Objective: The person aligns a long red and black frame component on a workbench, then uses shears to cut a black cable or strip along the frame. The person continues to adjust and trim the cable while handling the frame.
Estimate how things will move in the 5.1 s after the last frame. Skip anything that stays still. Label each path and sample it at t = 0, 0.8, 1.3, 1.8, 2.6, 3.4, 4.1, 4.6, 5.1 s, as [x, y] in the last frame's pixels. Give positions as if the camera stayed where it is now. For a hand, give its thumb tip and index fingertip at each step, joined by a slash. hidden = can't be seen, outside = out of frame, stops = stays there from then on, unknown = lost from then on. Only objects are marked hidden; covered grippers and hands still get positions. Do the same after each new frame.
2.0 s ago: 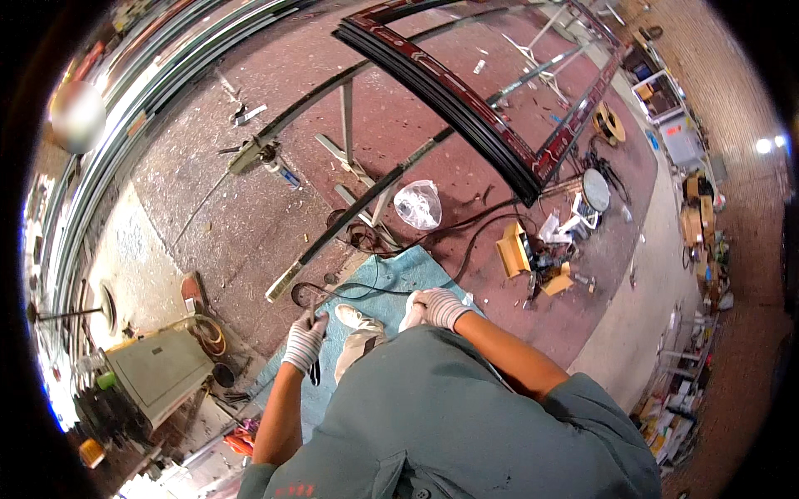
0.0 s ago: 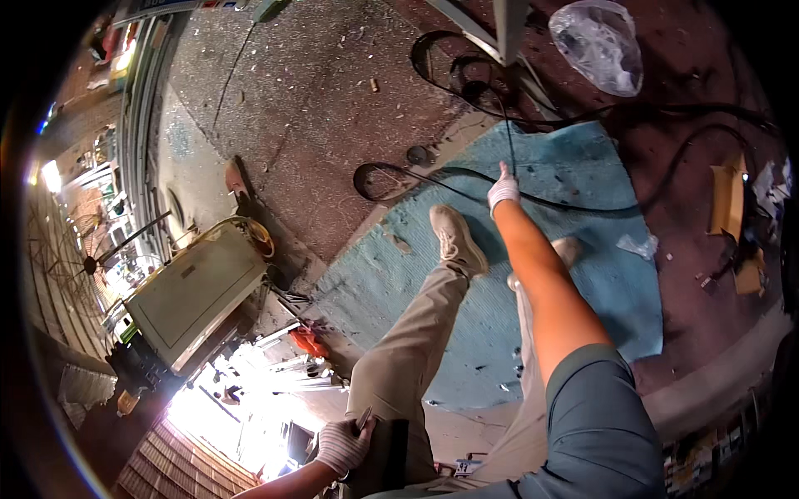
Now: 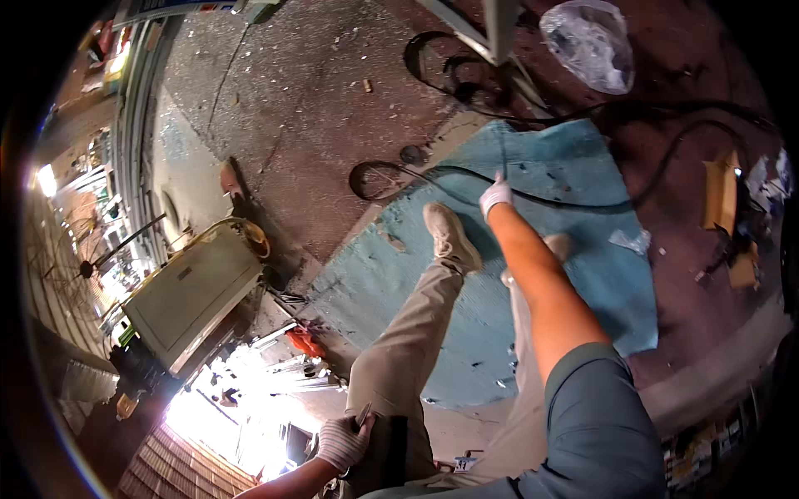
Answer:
large black-handled shears: [361, 419] outside hidden hidden hidden hidden hidden hidden hidden
long black rubber strip: [504, 172] [591, 469] hidden hidden hidden hidden hidden hidden hidden
left hand: [372, 417]/[359, 431] outside unknown
right hand: [472, 194]/[476, 184] outside unknown

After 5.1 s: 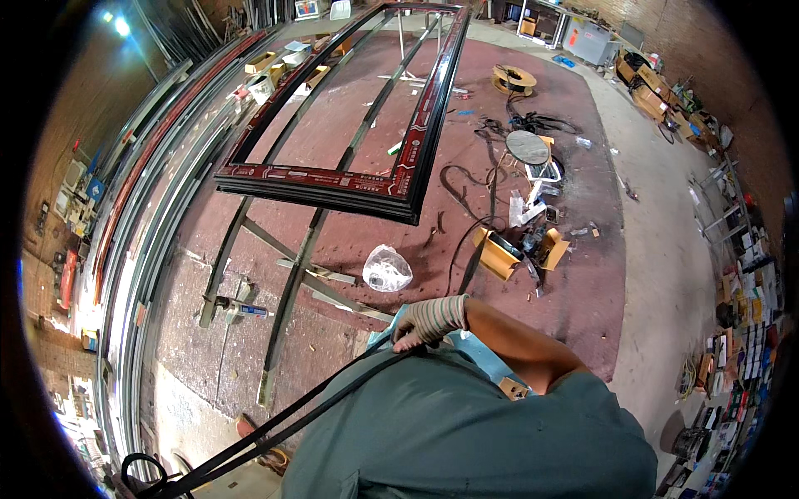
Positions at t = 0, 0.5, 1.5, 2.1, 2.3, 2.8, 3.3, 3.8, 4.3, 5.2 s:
large black-handled shears: [152, 482] [245, 410] [244, 368] [179, 385] [179, 383] [259, 349] [327, 339] [354, 279] [400, 287] [428, 275]
long black rubber strip: [337, 393] [360, 323] [335, 309] [312, 337] [288, 337] [271, 324] [284, 330] [303, 323] [349, 316] [387, 306]
right hand: [399, 350]/[404, 346] [385, 281]/[373, 272] [445, 295]/[432, 284] [502, 296]/[507, 293] [497, 301]/[502, 295] [316, 344]/[301, 339] [325, 362]/[324, 348] [325, 303]/[337, 303] [354, 301]/[362, 301] [395, 303]/[397, 300]

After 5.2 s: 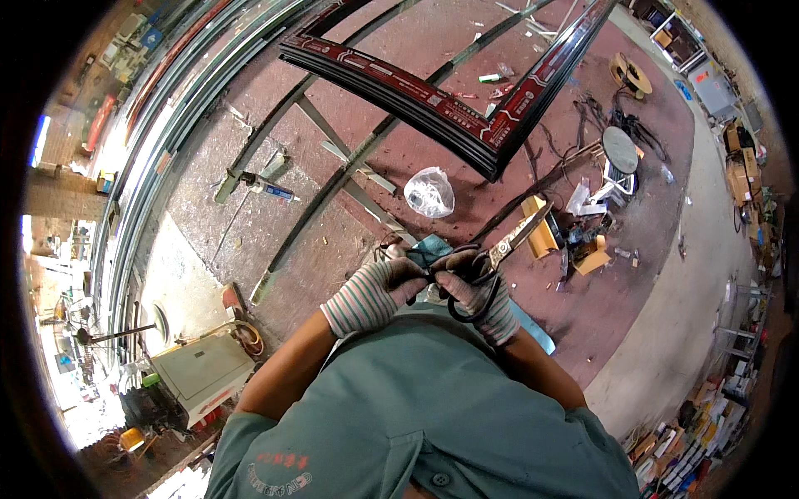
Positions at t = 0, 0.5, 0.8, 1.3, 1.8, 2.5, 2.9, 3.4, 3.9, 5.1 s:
large black-handled shears: [489, 261] [521, 249] [506, 258] [504, 254] [503, 247] [508, 252] [505, 247] [507, 247] [508, 250] [502, 256]
long black rubber strip: [431, 273] [447, 235] [435, 233] [440, 227] [440, 221] [446, 222] [443, 218] [445, 219] [446, 222] [442, 228]
left hand: [422, 283]/[423, 280] [465, 161]/[468, 156] [485, 152]/[488, 146] [489, 154]/[484, 147] [490, 156]/[483, 145] [486, 153]/[492, 150] [489, 154]/[488, 149] [488, 154]/[487, 147] [487, 154]/[485, 145] [490, 158]/[492, 151]
right hand: [441, 275]/[444, 271] [471, 245]/[476, 243] [458, 245]/[464, 243] [456, 237]/[461, 236] [458, 230]/[460, 233] [466, 233]/[470, 232] [461, 229]/[465, 228] [462, 230]/[467, 229] [466, 233]/[469, 233] [458, 238]/[463, 237]

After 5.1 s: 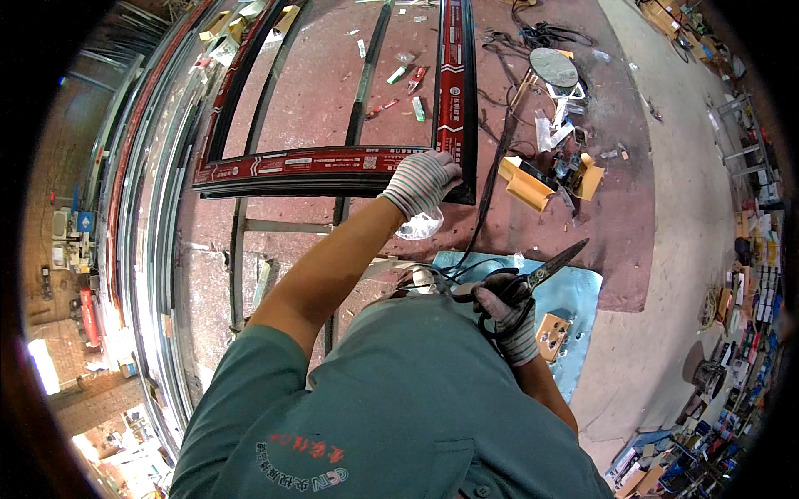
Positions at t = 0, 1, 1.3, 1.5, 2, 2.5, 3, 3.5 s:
large black-handled shears: [526, 284] [523, 282] [526, 282] [526, 284] [528, 286] [544, 290] [570, 294] [604, 287]
long black rubber strip: [457, 292] [453, 287] [454, 286] [456, 288] [457, 290] [464, 291] [489, 302] [552, 298]
left hand: [457, 183]/[455, 173] [456, 181]/[453, 171] [450, 180]/[450, 172] [452, 177]/[450, 168] [442, 159]/[441, 156] [441, 224]/[449, 216] [477, 229]/[477, 213] [552, 311]/[549, 300]
right hand: [477, 293]/[480, 287] [477, 289]/[480, 284] [479, 288]/[484, 281] [480, 291]/[484, 284] [480, 292]/[485, 284] [497, 293]/[499, 288] [524, 302]/[525, 299] [563, 292]/[563, 288]

